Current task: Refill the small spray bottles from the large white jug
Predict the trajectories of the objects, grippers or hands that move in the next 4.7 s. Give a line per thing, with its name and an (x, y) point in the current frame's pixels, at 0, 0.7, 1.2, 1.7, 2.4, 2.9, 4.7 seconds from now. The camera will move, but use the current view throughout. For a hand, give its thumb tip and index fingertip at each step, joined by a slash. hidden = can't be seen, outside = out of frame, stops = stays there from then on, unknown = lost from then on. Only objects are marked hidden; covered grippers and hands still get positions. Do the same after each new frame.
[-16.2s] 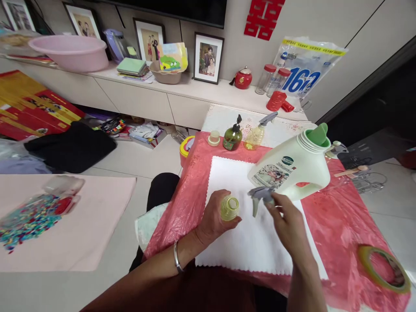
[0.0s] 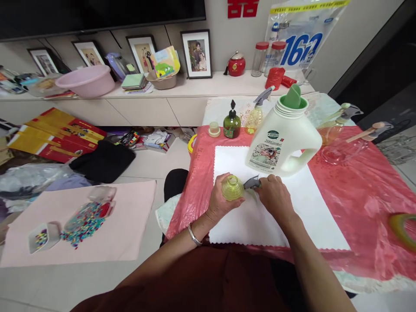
grey and green spray head: (252, 183) (287, 147) (229, 173) (225, 179) (224, 179) (226, 175) (230, 172)
left hand: (246, 200)/(229, 175) (246, 202)/(229, 175) (247, 202)/(231, 176) (249, 197)/(239, 178) (246, 190)/(243, 184) (249, 195)/(238, 183) (245, 196)/(236, 177)
right hand: (259, 188)/(261, 187) (275, 157)/(279, 140) (234, 178)/(231, 170) (231, 183)/(228, 176) (228, 185)/(227, 173) (228, 187)/(231, 178) (231, 185)/(226, 177)

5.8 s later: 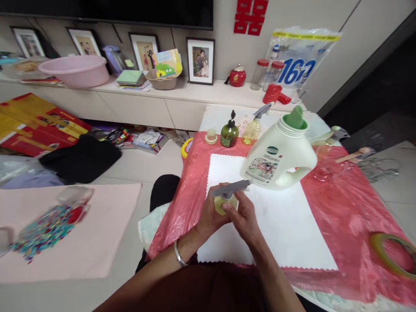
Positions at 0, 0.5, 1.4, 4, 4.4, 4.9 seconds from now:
yellow translucent spray bottle: (224, 203) (228, 206) (249, 225) (344, 192) stops
grey and green spray head: (231, 189) (237, 194) (272, 227) (378, 185) stops
pale yellow ribbed spray bottle: (252, 131) (252, 131) (252, 131) (252, 131) (252, 131) (246, 118)
grey and cream spray head: (263, 111) (263, 111) (263, 111) (263, 111) (262, 110) (250, 88)
left hand: (240, 210)/(230, 188) (238, 215)/(225, 189) (248, 236)/(252, 205) (257, 117)/(256, 106) (260, 116)/(258, 114) (246, 93)/(243, 95)
right hand: (223, 202)/(221, 190) (231, 216)/(227, 196) (241, 250)/(258, 201) unknown

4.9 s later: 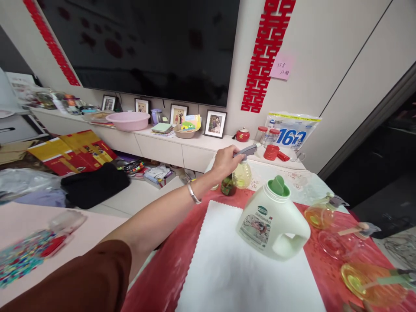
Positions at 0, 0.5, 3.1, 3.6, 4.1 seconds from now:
pale yellow ribbed spray bottle: (242, 174) (214, 265) (217, 264) (222, 265) (221, 264)
grey and cream spray head: (246, 153) (227, 240) (227, 262) (246, 266) (291, 291)
left hand: (242, 156)/(241, 156) (221, 240)/(220, 243) (234, 279)/(229, 263) (236, 298)/(227, 245) (233, 294)/(224, 243)

